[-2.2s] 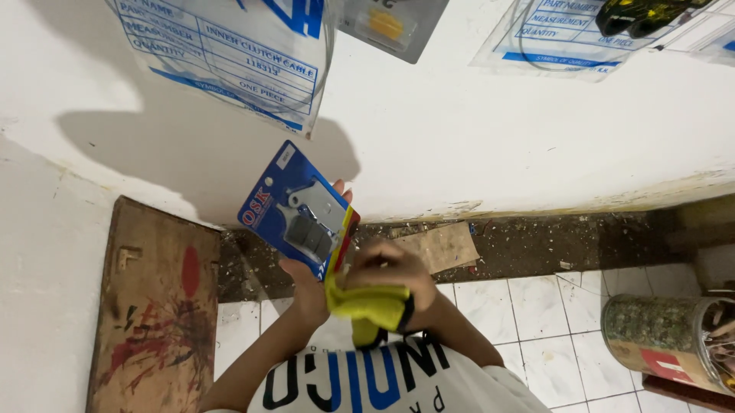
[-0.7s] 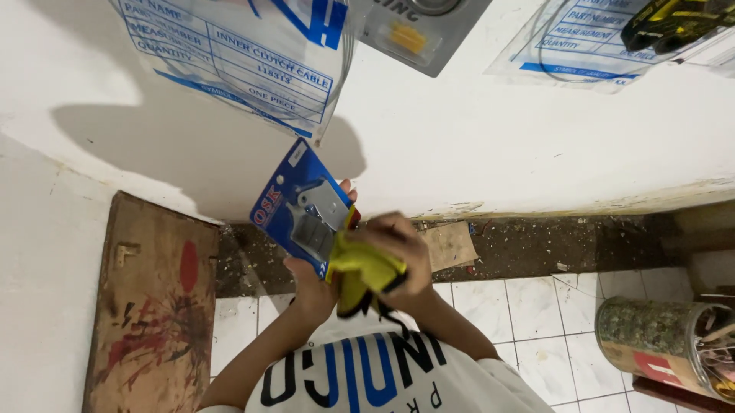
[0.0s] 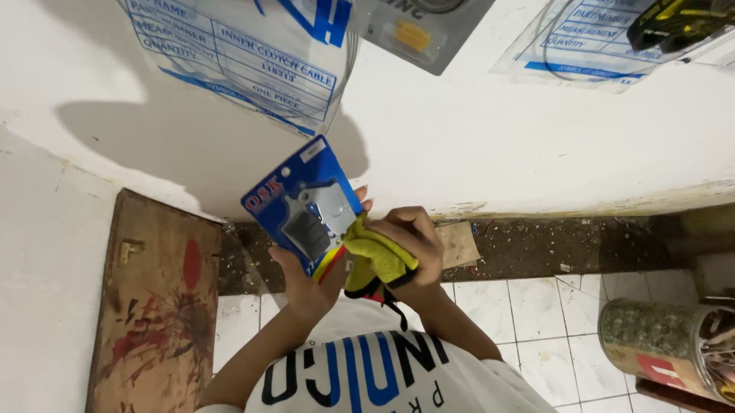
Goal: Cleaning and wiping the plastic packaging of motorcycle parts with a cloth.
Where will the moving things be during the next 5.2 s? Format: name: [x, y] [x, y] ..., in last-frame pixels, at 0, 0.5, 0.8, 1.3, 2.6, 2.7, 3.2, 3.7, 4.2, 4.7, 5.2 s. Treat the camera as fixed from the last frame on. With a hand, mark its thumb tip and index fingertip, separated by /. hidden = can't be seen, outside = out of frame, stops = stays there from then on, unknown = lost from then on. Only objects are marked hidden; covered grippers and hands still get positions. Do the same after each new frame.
blue OSK brake pad package: [307, 208] [312, 207] [317, 210] [339, 222] [349, 220] [348, 218] [345, 209] [347, 210] [348, 206] [354, 210] [365, 203]
yellow cloth with black trim: [377, 258] [378, 258] [383, 256] [401, 238] [397, 236] [389, 253] [364, 265] [358, 282] [359, 280] [386, 229] [375, 251]
left hand: [265, 251]/[338, 189] [269, 247]/[345, 195] [301, 241]/[315, 227] [305, 247]/[329, 241] [325, 253]/[336, 268] [323, 251]/[333, 267] [321, 245]/[333, 266] [317, 241]/[336, 264] [318, 230]/[338, 259] [338, 244]/[328, 279] [338, 247]/[330, 279]
right hand: [355, 255]/[366, 224] [360, 253]/[369, 219] [360, 251]/[376, 216] [380, 227]/[397, 199] [382, 226]/[391, 199] [372, 241]/[383, 209] [343, 264]/[359, 235] [336, 270]/[347, 246] [337, 273]/[345, 246] [363, 230]/[370, 202] [356, 238]/[369, 209]

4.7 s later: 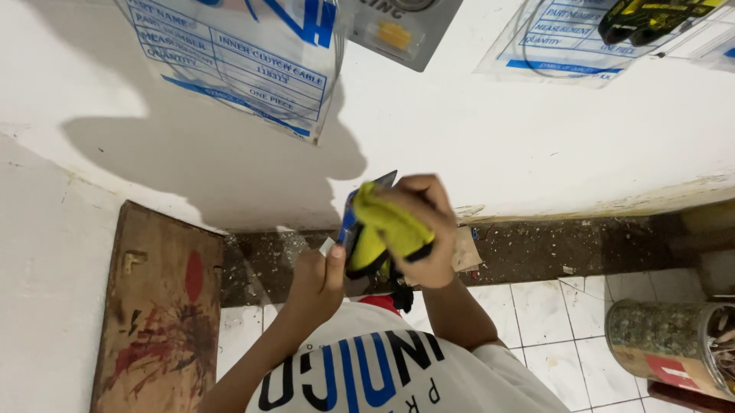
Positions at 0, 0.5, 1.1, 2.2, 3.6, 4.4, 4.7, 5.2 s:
blue OSK brake pad package: [356, 216] [366, 209] [358, 215] [354, 216] [355, 227] [349, 233] [320, 231] [310, 220]
yellow cloth with black trim: [386, 228] [376, 250] [378, 242] [382, 260] [397, 258] [394, 261] [395, 261] [385, 271]
left hand: [342, 249]/[334, 284] [342, 252]/[335, 285] [341, 251]/[339, 278] [334, 255]/[337, 280] [334, 262]/[349, 245] [325, 275]/[329, 269] [287, 261]/[327, 250] [318, 260]/[300, 246]
right hand: [363, 231]/[369, 203] [358, 238]/[368, 210] [367, 236]/[374, 206] [360, 262]/[363, 227] [382, 253]/[385, 215] [382, 251]/[386, 217] [382, 255]/[383, 221] [366, 269]/[376, 235]

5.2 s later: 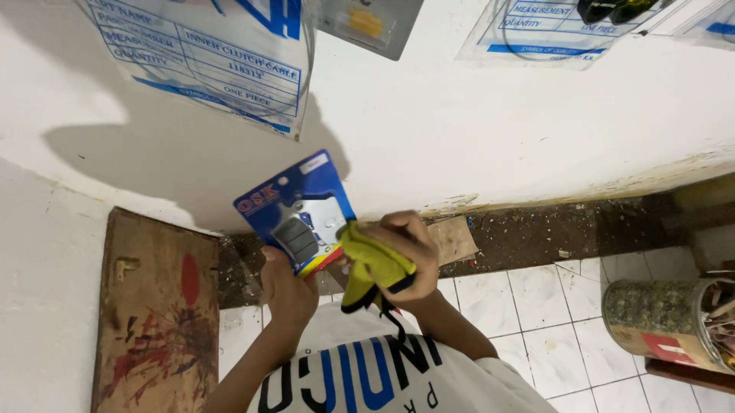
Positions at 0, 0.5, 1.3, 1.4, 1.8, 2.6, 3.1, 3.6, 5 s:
blue OSK brake pad package: [299, 215] [343, 220] [352, 223] [348, 222] [363, 218] [364, 216] [360, 219] [356, 215] [334, 212]
yellow cloth with black trim: [373, 263] [373, 246] [369, 250] [362, 258] [361, 260] [362, 254] [377, 229] [350, 248] [333, 275]
left hand: [308, 254]/[290, 241] [307, 250]/[324, 260] [317, 249]/[332, 276] [314, 243]/[334, 266] [301, 266]/[332, 274] [298, 265]/[340, 265] [311, 268]/[304, 256] [312, 268]/[311, 256] [279, 246]/[319, 238]
right hand: [353, 262]/[362, 226] [349, 253]/[360, 223] [348, 260]/[353, 223] [349, 255]/[355, 221] [339, 268]/[346, 228] [334, 265]/[342, 233] [348, 234]/[362, 199] [334, 240]/[342, 206] [314, 275]/[317, 244]

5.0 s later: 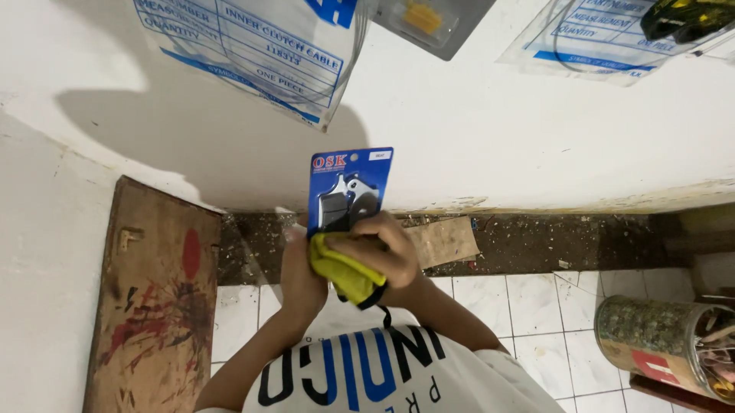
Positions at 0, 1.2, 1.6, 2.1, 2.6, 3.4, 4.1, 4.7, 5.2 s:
blue OSK brake pad package: [348, 202] [345, 195] [355, 193] [351, 196] [324, 187] [332, 190] [334, 189] [349, 190] [339, 191]
yellow cloth with black trim: [346, 270] [393, 239] [384, 233] [397, 213] [416, 204] [381, 207] [365, 226] [354, 244] [361, 220]
left hand: [289, 231]/[329, 227] [314, 229]/[330, 211] [336, 238]/[344, 225] [337, 242]/[345, 231] [316, 232]/[321, 212] [323, 234]/[331, 218] [322, 237]/[330, 218] [328, 236]/[340, 221] [333, 241]/[336, 220]
right hand: [326, 267]/[333, 236] [370, 247]/[382, 211] [362, 233]/[377, 207] [384, 214]/[402, 181] [439, 182]/[425, 156] [368, 221]/[386, 188] [356, 238]/[379, 205] [349, 255]/[360, 223] [340, 228]/[365, 196]

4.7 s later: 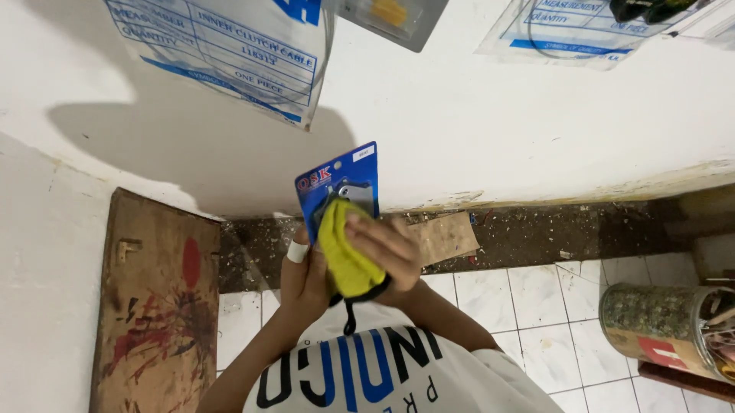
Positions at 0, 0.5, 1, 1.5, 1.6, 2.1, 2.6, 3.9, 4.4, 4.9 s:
blue OSK brake pad package: [340, 197] [331, 199] [323, 199] [311, 186] [313, 187] [332, 198] [361, 217] [337, 200] [342, 196] [364, 193]
yellow cloth with black trim: [348, 250] [352, 226] [363, 236] [350, 237] [358, 239] [407, 189] [409, 179] [356, 220] [344, 243] [357, 230]
left hand: [322, 244]/[333, 228] [327, 248]/[329, 227] [321, 249]/[323, 225] [309, 234]/[310, 209] [310, 233]/[311, 207] [321, 243]/[325, 222] [346, 263]/[351, 240] [321, 243]/[326, 227] [334, 244]/[339, 229] [338, 251]/[344, 232]
right hand: [343, 261]/[352, 229] [333, 235]/[355, 202] [352, 240]/[370, 217] [340, 268]/[353, 213] [345, 270]/[355, 209] [395, 220]/[406, 178] [373, 228]/[406, 169] [352, 241]/[363, 200] [358, 262]/[378, 226] [361, 269]/[362, 217]

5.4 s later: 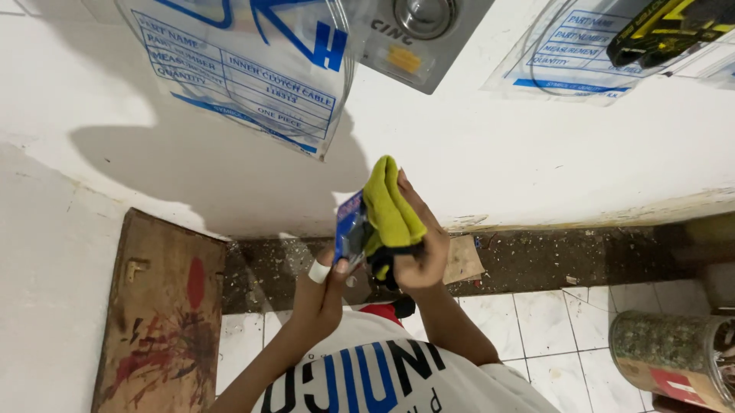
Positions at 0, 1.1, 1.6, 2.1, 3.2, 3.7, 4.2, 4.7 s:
blue OSK brake pad package: [354, 227] [326, 205] [332, 203] [351, 213] [322, 206] [356, 232] [332, 227] [316, 225]
yellow cloth with black trim: [392, 211] [350, 278] [352, 270] [387, 234] [360, 256] [411, 246] [337, 306] [328, 296]
left hand: [342, 264]/[350, 246] [312, 249]/[317, 226] [324, 253]/[332, 234] [329, 258]/[336, 247] [312, 246]/[322, 228] [326, 249]/[324, 216] [292, 244]/[351, 226] [295, 258]/[347, 243]
right hand: [389, 250]/[395, 201] [336, 303]/[345, 262] [351, 277]/[362, 244] [383, 270]/[389, 230] [364, 262]/[371, 233] [419, 257]/[408, 245] [342, 316]/[335, 282] [327, 312]/[331, 266]

